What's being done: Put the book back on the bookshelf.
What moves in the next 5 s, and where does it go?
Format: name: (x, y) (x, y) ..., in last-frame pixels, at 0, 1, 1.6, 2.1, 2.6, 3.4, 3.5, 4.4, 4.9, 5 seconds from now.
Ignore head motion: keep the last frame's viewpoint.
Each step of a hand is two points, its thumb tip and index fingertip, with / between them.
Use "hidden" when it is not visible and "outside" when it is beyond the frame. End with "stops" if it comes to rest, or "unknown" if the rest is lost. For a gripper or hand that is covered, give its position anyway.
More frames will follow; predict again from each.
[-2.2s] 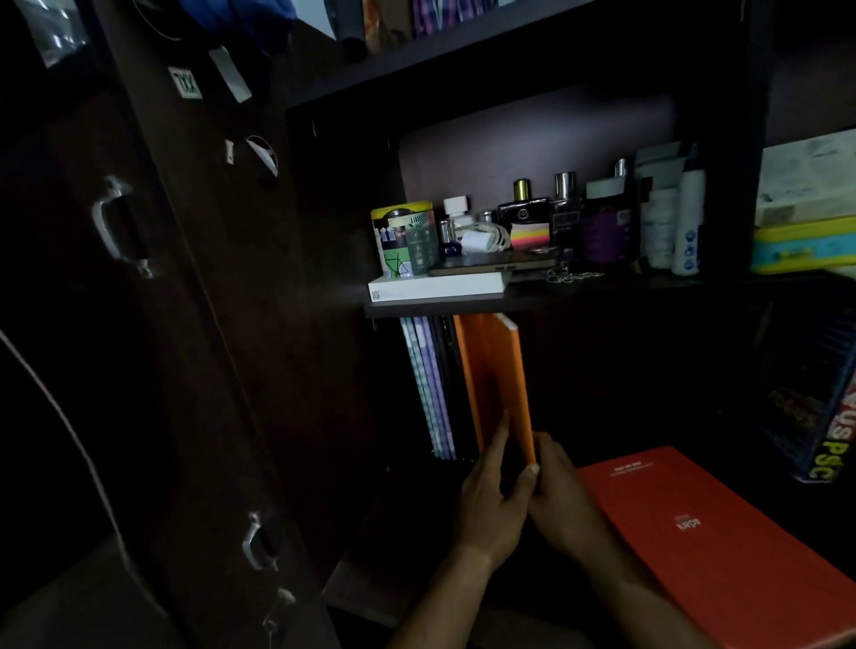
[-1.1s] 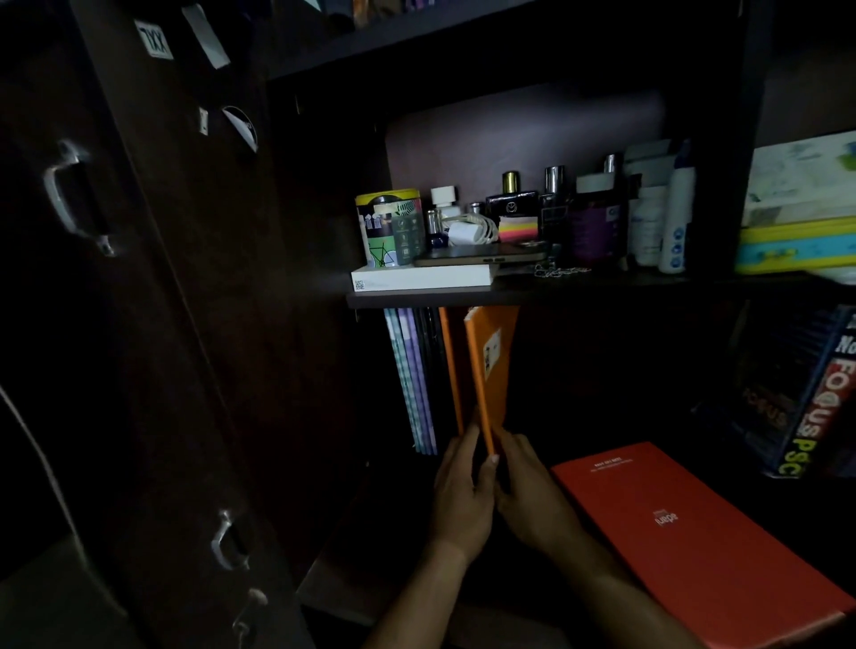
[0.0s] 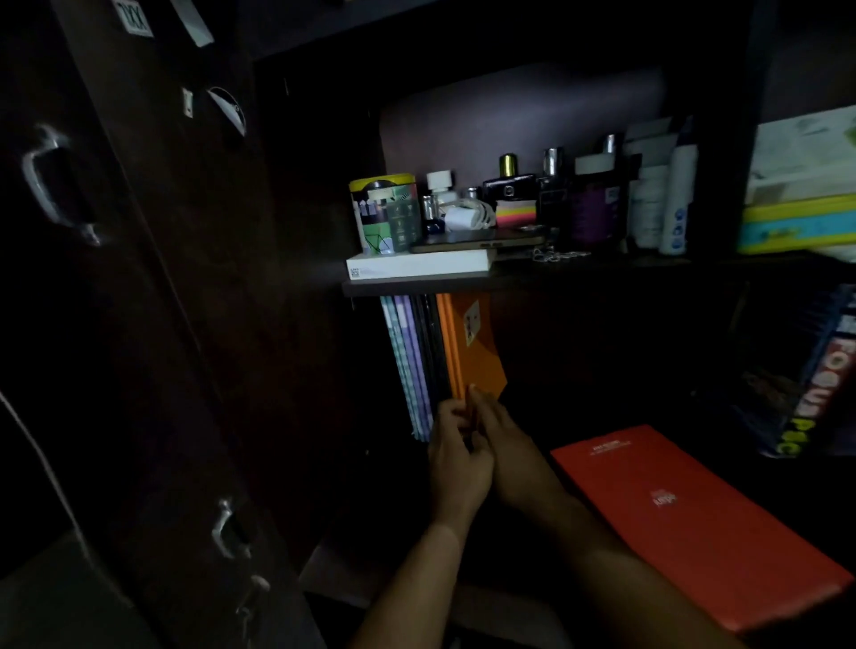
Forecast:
orange notebook: (473, 348) (471, 367) stops
red hardcover book: (685, 518) (751, 497) outside outside (851, 376) outside (853, 350) (817, 350) outside outside
dark blue FOCUS PSC book: (800, 375) (800, 375) (806, 365) (784, 362) (731, 357) (779, 353) (782, 354) (755, 356) (794, 364) (795, 362)
left hand: (477, 431)/(473, 403) (642, 480)/(651, 434) (773, 469)/(757, 388) (805, 414)/(736, 344) (764, 409)/(694, 344) (797, 408)/(727, 342) (803, 409)/(725, 341) (798, 417)/(708, 358) (818, 439)/(761, 364) (815, 429)/(752, 358)
right hand: (473, 433)/(468, 383) (766, 620)/(747, 499) outside outside (815, 440)/(837, 438) (811, 449)/(818, 398) (802, 458)/(815, 395) (798, 470)/(819, 388) (810, 457)/(846, 388) (812, 452)/(844, 390)

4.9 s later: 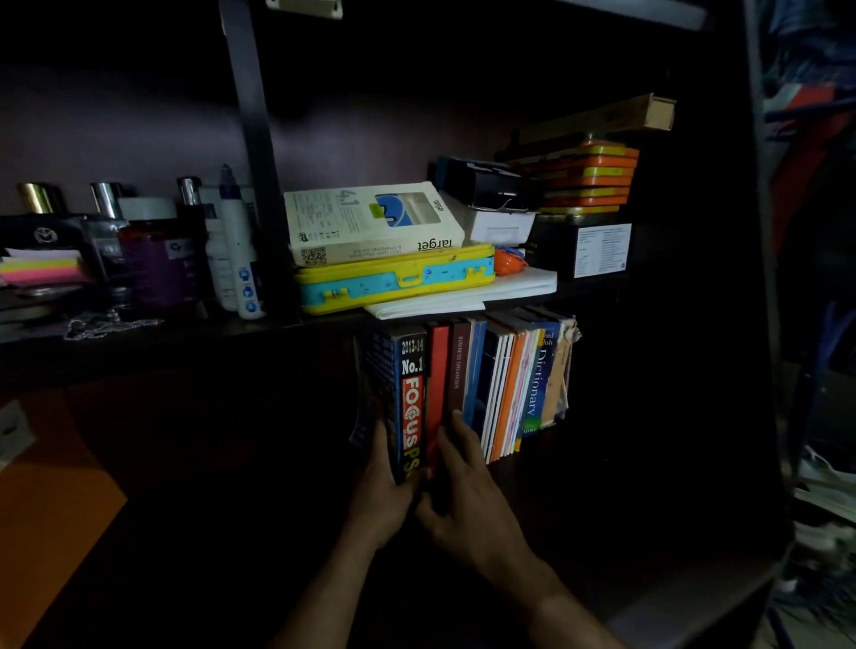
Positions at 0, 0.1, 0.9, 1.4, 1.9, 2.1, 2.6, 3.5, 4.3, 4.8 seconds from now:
purple checked notebook: outside outside outside outside outside outside outside (312, 604) (276, 590) (270, 618)
left hand: (430, 466)/(388, 407) (427, 458)/(381, 404) (427, 445)/(369, 387) (436, 498)/(381, 426) outside outside outside outside outside outside
right hand: (420, 492)/(436, 417) (420, 487)/(436, 420) (411, 497)/(431, 425) (441, 534)/(450, 456) outside outside unknown

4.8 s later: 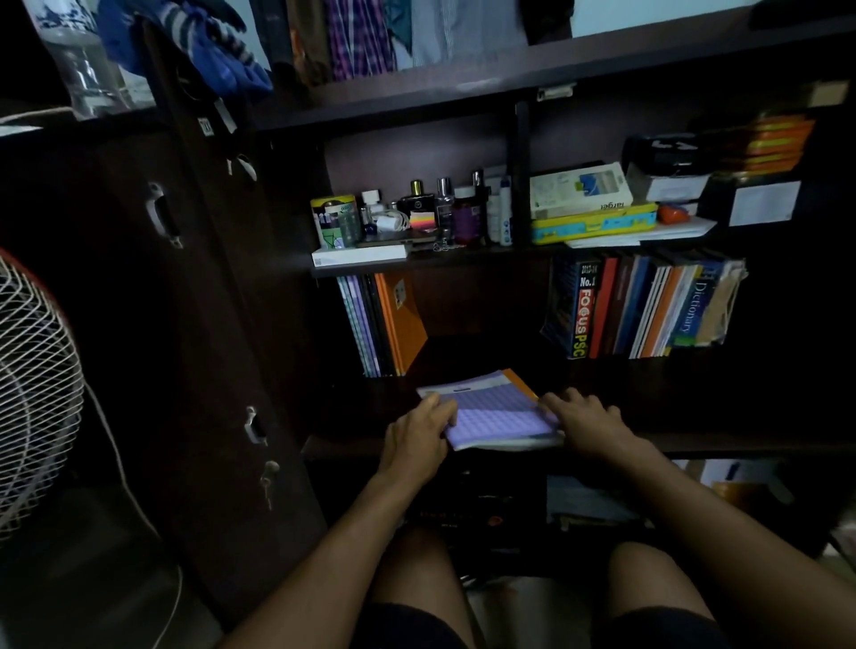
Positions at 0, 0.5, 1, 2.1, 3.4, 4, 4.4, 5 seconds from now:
orange notebook: (403, 322) (403, 322) (403, 322) (400, 310) (438, 304) (437, 303) (439, 304) (431, 305)
purple checked notebook: (490, 411) (485, 408) (424, 379) (337, 357) (363, 357) (383, 334) (379, 331) (372, 324)
orange notebook with white label: (519, 385) (511, 426) stops
black notebooks: (379, 325) (379, 325) (379, 325) (376, 319) (421, 307) (420, 307) (422, 307) (414, 308)
left hand: (442, 435)/(449, 424) (448, 430)/(459, 414) (406, 408)/(393, 374) (350, 386)/(344, 399) (366, 387)/(370, 394) (381, 347)/(369, 341) (389, 359)/(386, 366) (387, 359)/(369, 352)
right hand: (552, 445)/(541, 403) (511, 447)/(505, 400) (448, 341)/(434, 338) (369, 355)/(408, 313) (412, 331)/(436, 315) (413, 330)/(436, 315) (412, 329)/(439, 314) (405, 335)/(431, 318)

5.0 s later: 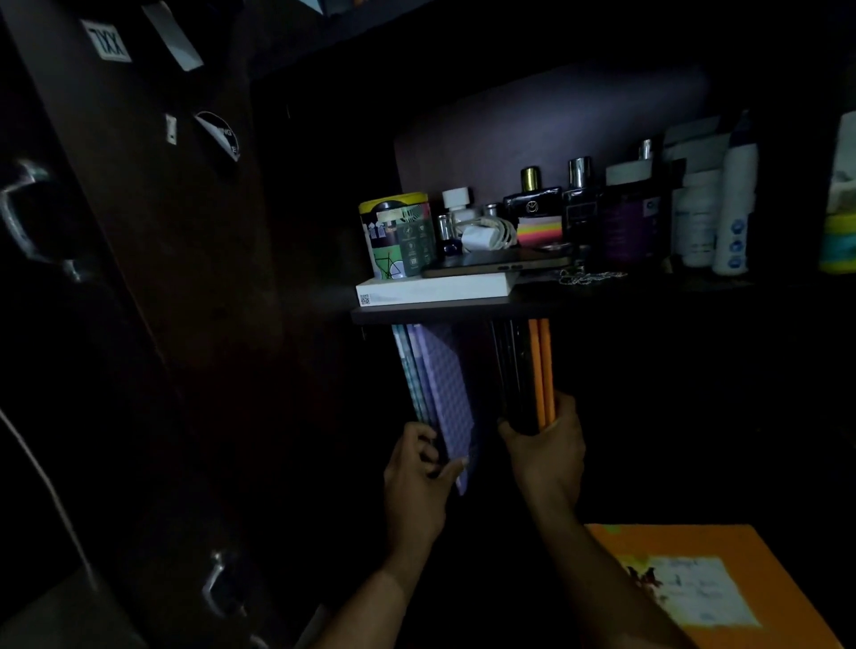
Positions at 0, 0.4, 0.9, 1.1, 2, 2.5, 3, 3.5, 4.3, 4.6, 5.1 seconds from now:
orange notebook: (547, 371) (529, 375) (504, 377) (500, 379) (481, 400) stops
orange notebook with white label: (709, 589) (709, 589) (709, 589) (709, 589) outside (559, 466) (570, 444) (517, 401) (517, 396) (518, 402) (508, 402)
black notebooks: (518, 375) (501, 379) (468, 383) (464, 385) (468, 398) stops
left hand: (468, 460)/(437, 445) (469, 442)/(437, 414) (464, 453)/(426, 401) (462, 456)/(431, 402) (526, 571)/(504, 530) (504, 555)/(484, 472) (485, 541)/(496, 511) (476, 479)/(408, 414) (484, 466)/(428, 418) (494, 468)/(416, 405) (488, 448)/(420, 401)
right hand: (499, 420)/(545, 393) (477, 425)/(534, 383) (464, 440)/(508, 387) (465, 443)/(505, 386) (617, 607)/(639, 590) (516, 543)/(560, 471) (553, 479)/(552, 431) (457, 447)/(499, 373) (520, 355)/(531, 338) (512, 321)/(499, 338) (492, 384)/(502, 365)

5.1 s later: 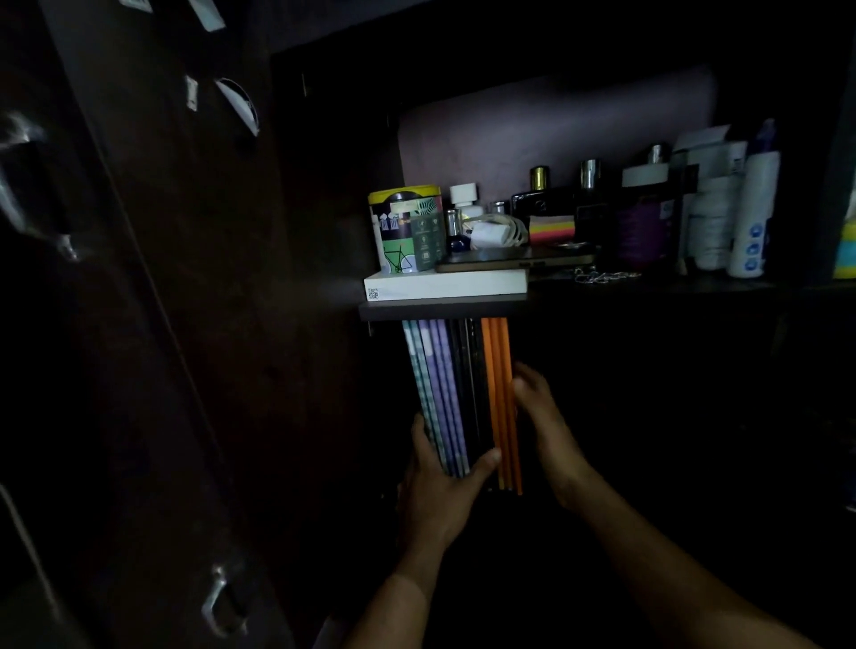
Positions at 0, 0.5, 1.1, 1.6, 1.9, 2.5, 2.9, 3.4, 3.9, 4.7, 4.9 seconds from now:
orange notebook: (502, 401) (495, 384) (493, 375) (496, 390) (490, 378) (497, 388) (508, 411) stops
orange notebook with white label: (512, 401) (504, 385) (509, 377) (513, 390) (513, 386) (518, 388) (520, 401) stops
left hand: (500, 447)/(425, 400) (474, 405)/(432, 374) (488, 410)/(442, 365) (474, 339)/(451, 328) (468, 344)/(450, 335) (480, 361)/(459, 331) (505, 371)/(413, 344) unknown
right hand: (508, 382)/(510, 364) (492, 423)/(499, 385) (497, 415)/(490, 397) (490, 410)/(506, 367) (496, 408)/(510, 370) (500, 404)/(516, 366) (537, 406)/(552, 360) unknown

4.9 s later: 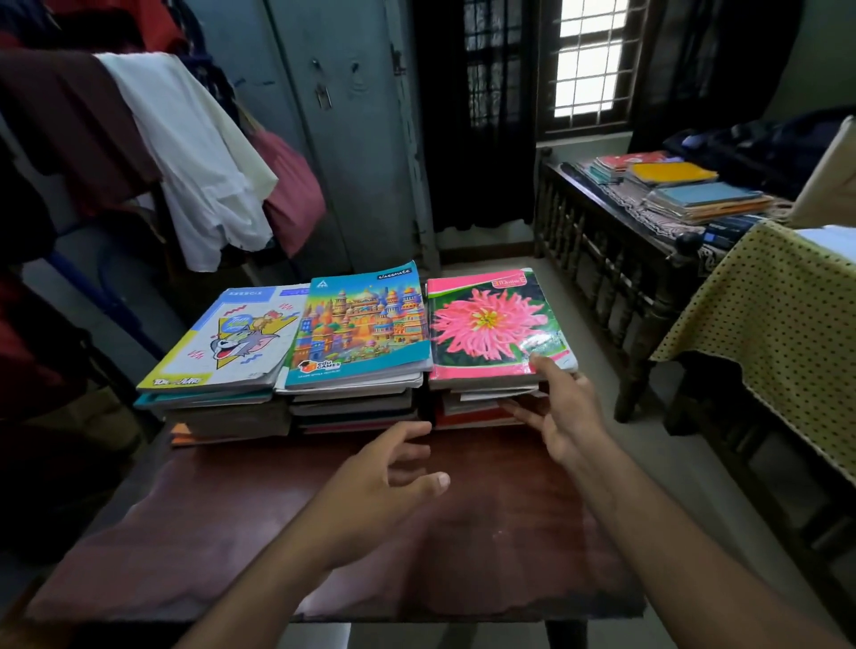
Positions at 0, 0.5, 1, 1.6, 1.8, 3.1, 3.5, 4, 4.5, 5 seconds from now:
pink flower cover notebook: (492, 322) (492, 475) (351, 588) (212, 574) (164, 570) hidden hidden hidden hidden hidden
small bundle of books with loose papers: (490, 387) (497, 612) outside outside outside hidden hidden hidden hidden hidden
left hand: (448, 477)/(434, 421) (457, 499)/(454, 490) (305, 621)/(305, 581) (198, 632)/(134, 638) (128, 640)/(65, 639) unknown
right hand: (524, 359)/(529, 365) (535, 583)/(528, 512) outside (282, 538)/(323, 527) (248, 524)/(273, 513) unknown

